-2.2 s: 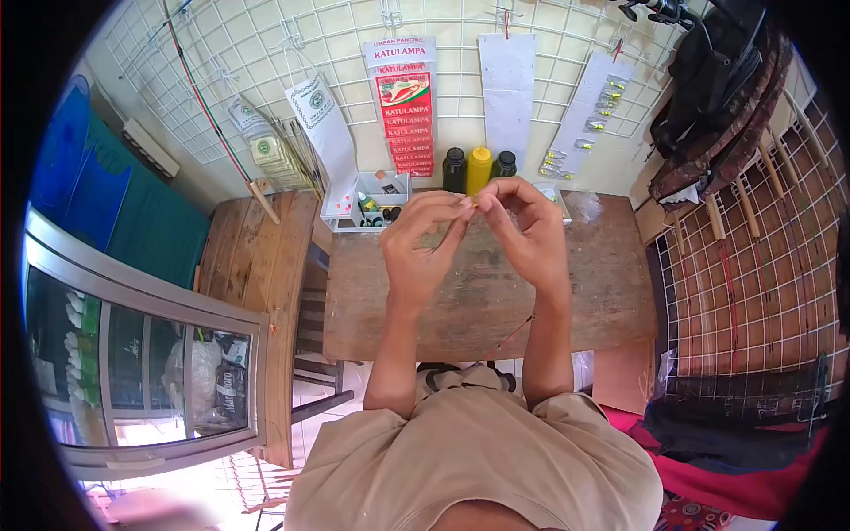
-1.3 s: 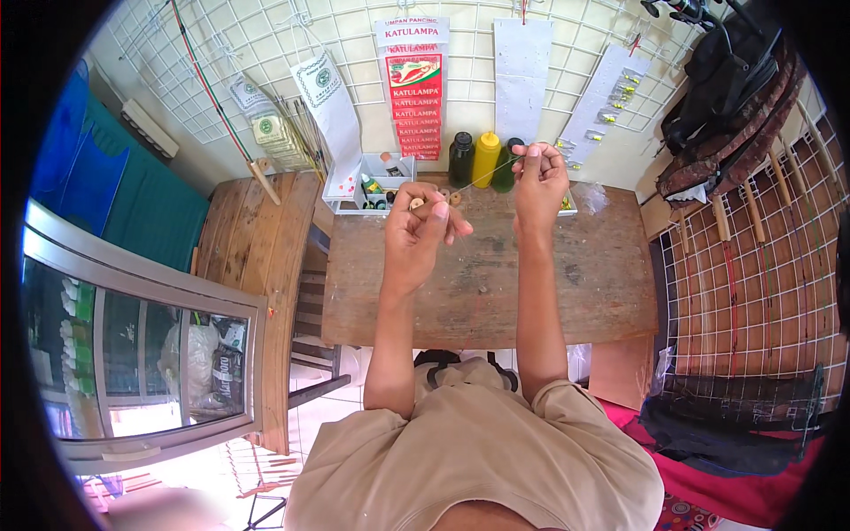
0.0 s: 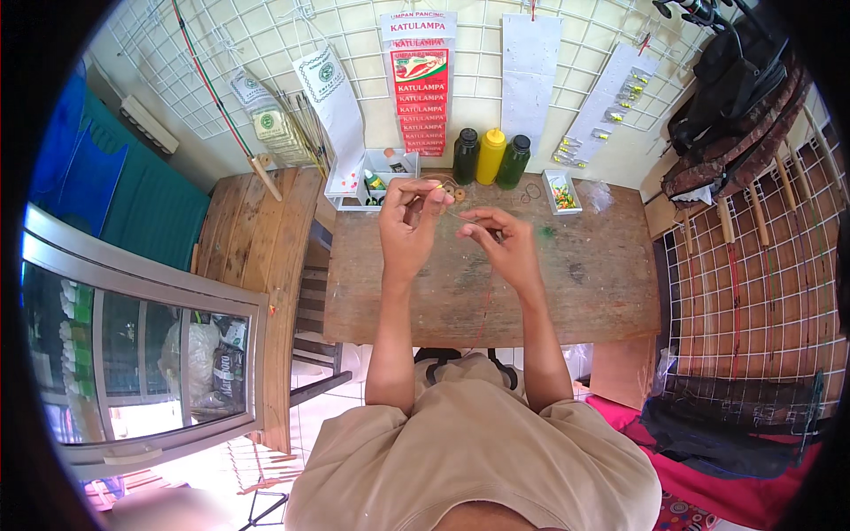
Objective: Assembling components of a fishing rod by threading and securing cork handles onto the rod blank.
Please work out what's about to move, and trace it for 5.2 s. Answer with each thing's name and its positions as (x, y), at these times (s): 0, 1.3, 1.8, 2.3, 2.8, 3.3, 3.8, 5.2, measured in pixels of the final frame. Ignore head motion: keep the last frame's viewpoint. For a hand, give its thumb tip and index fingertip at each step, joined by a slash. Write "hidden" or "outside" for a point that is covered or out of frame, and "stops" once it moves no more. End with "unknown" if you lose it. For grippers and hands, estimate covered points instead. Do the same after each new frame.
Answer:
thin red fishing rod with black tip: (489, 291) (448, 335) (469, 338) (486, 345) (480, 334) (493, 333) (492, 328) (478, 333)
small yellow bead float: (445, 194) (430, 238) (469, 257) (486, 263) (486, 243) (490, 237) (494, 235) (487, 234)
thin green fishing line: (457, 215) (446, 258) (481, 269) (495, 272) (492, 260) (496, 251) (498, 248) (495, 255)
left hand: (441, 195)/(433, 188) (431, 248)/(424, 237) (468, 266)/(459, 254) (487, 273)/(475, 259) (486, 251)/(477, 239) (488, 244)/(482, 232) (492, 243)/(485, 231) (486, 241)/(478, 231)
right hand: (463, 230)/(465, 221) (457, 273)/(462, 269) (488, 281)/(484, 278) (502, 283)/(497, 279) (490, 277)/(489, 270) (495, 268)/(491, 270) (493, 264)/(490, 269) (492, 275)/(486, 281)

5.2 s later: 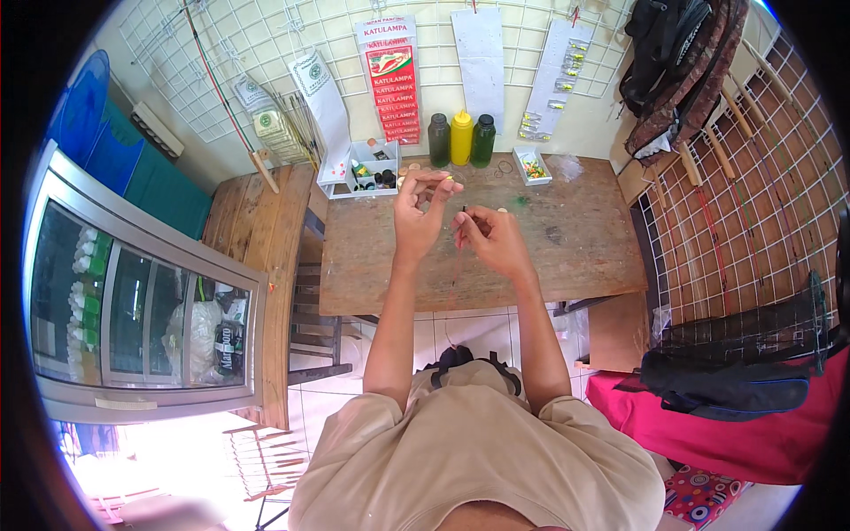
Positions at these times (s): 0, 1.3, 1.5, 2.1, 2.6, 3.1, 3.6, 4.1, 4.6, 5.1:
thin red fishing rod with black tip: (454, 275) (462, 281) (462, 280) (452, 284) (449, 284) (472, 278) (463, 272) (467, 269) (456, 266) (449, 261)
thin green fishing line: (460, 199) (458, 206) (460, 201) (452, 208) (444, 186) (468, 162) (487, 159) (494, 169) (481, 166) (449, 178)
left hand: (448, 184)/(442, 178) (448, 188)/(441, 182) (450, 186)/(446, 182) (444, 182)/(440, 176) (442, 184)/(443, 180) (437, 180)/(433, 174) (443, 173)/(440, 167) (451, 187)/(448, 183) (444, 180)/(441, 176) (434, 173)/(430, 169)
right hand: (460, 218)/(457, 227) (455, 228)/(454, 237) (460, 223)/(459, 230) (456, 241)/(458, 220) (449, 177)/(446, 157) (497, 135)/(494, 132) (545, 128)/(540, 129) (551, 135)/(548, 136) (525, 147)/(522, 143) (460, 193)/(460, 181)

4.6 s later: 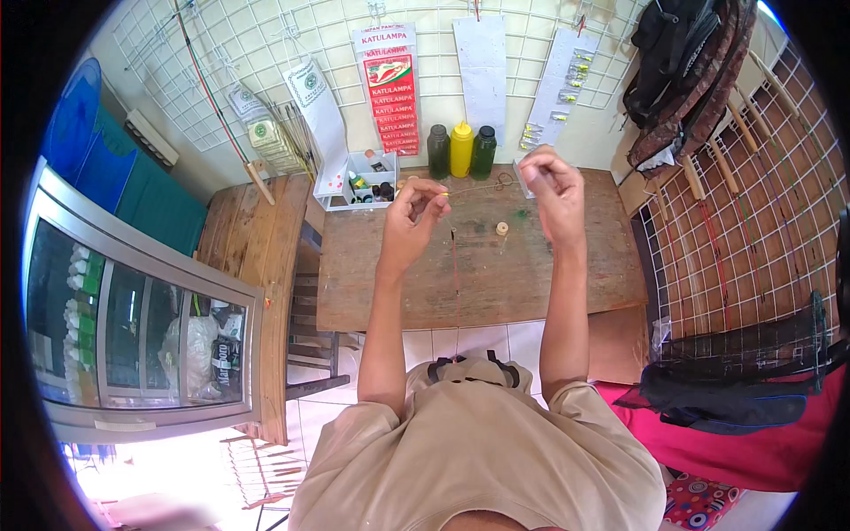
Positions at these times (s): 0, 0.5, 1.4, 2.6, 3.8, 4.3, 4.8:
small yellow bead float: (445, 194) (435, 188) (436, 181) (436, 180) (439, 178) stops
thin green fishing line: (483, 186) (450, 197) (452, 189) (450, 181) (454, 173) (450, 175) (445, 181)
left hand: (445, 200)/(442, 195) (434, 191)/(430, 186) (436, 185)/(433, 180) (435, 185)/(432, 179) (438, 181)/(433, 176) (436, 179)/(431, 174) (432, 179)/(428, 173)
right hand: (530, 167)/(527, 163) (462, 214)/(462, 202) (462, 211)/(461, 203) (452, 225)/(448, 222) (454, 222)/(451, 218) (448, 216)/(449, 206) (455, 197)/(455, 185)

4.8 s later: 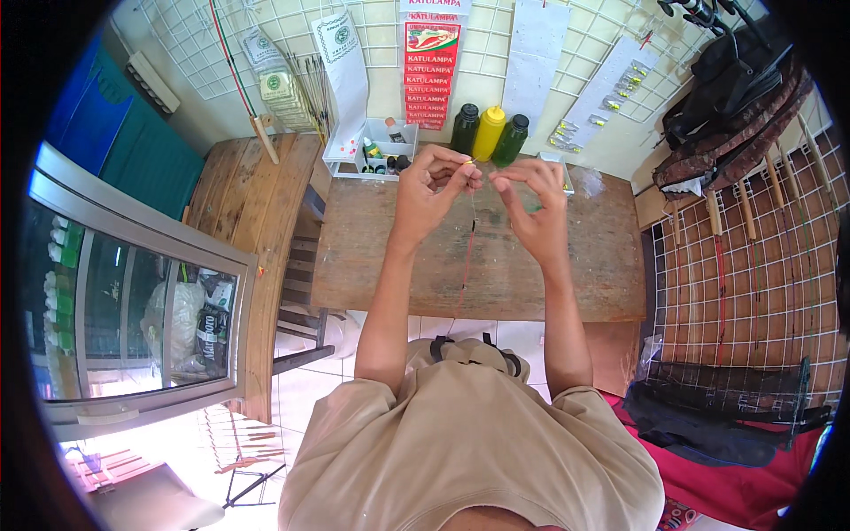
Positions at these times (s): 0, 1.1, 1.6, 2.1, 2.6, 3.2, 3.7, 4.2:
small yellow bead float: (473, 163) (472, 174) (491, 191) (486, 188) hidden hidden (479, 199) (471, 198)
thin green fishing line: (482, 174) (499, 175) (508, 182) (519, 176) (528, 190) (522, 181) (509, 183) (484, 199)
left hand: (467, 168)/(464, 161) (470, 178)/(467, 172) (491, 192)/(486, 186) (484, 186)/(479, 184) (503, 209)/(500, 203) (498, 210)/(493, 204) (481, 205)/(476, 196) (471, 206)/(466, 196)
right hand: (491, 193)/(494, 181) (525, 180)/(529, 173) (522, 181)/(525, 170) (548, 175)/(549, 163) (554, 170)/(555, 156) (544, 154)/(546, 143) (549, 175)/(547, 160) (516, 209)/(502, 169)

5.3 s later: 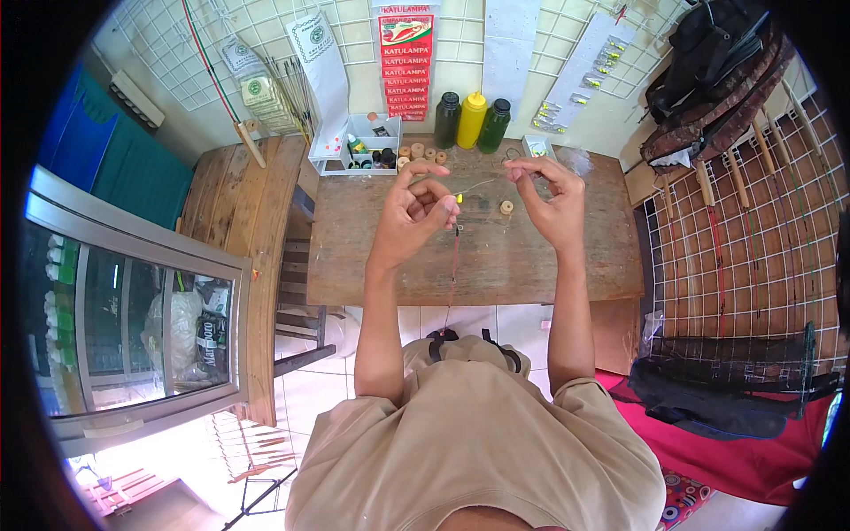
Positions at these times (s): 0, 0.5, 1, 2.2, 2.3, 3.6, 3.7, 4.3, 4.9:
thin red fishing rod with black tip: (453, 277) (447, 281) (444, 284) (448, 290) (449, 289) (462, 278) (463, 277) (468, 276) (472, 269)
small yellow bead float: (460, 198) (468, 198) (472, 186) (496, 202) (495, 199) (513, 176) (521, 175) (496, 205) (521, 210)
thin green fishing line: (482, 183) (492, 183) (499, 181) (509, 195) (510, 191) (508, 181) (510, 182) (498, 192) (515, 190)
left hand: (453, 201)/(444, 172) (451, 205)/(443, 180) (446, 201)/(441, 187) (449, 205)/(449, 196) (452, 206)/(451, 197) (473, 195)/(482, 172) (475, 195)/(483, 171) (482, 197)/(490, 175) (490, 195)/(485, 166)
right hand: (518, 174)/(510, 163) (530, 174)/(523, 164) (540, 179)/(533, 168) (540, 175)/(532, 167) (538, 175)/(530, 168) (531, 171)/(529, 154) (538, 165)/(541, 152) (506, 185)/(499, 161) (526, 171)/(524, 162)

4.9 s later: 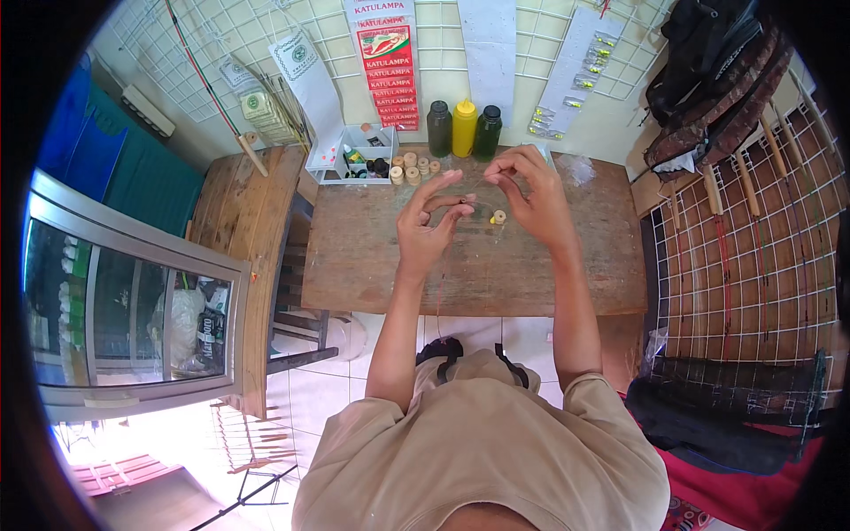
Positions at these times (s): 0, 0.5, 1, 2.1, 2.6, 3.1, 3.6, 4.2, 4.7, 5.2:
small yellow bead float: (493, 220) (468, 225) (470, 219) (478, 217) (464, 168) (490, 207) (479, 208) (469, 195) (455, 198) hidden
thin green fishing line: (486, 199) (471, 202) (472, 200) (469, 205) (462, 187) (472, 194) (465, 192) (460, 192) (449, 189) (436, 190)
left hand: (463, 205)/(455, 176) (460, 205)/(450, 191) (461, 207)/(452, 192) (460, 207)/(447, 198) stops
right hand: (498, 180)/(493, 171) (487, 184)/(480, 177) (487, 183)/(476, 179) (484, 203)/(478, 199) (485, 193)/(477, 186) (489, 185)/(476, 178) (487, 186)/(469, 176) (473, 191)/(465, 184) (460, 189)/(456, 174) (451, 204)/(450, 191)

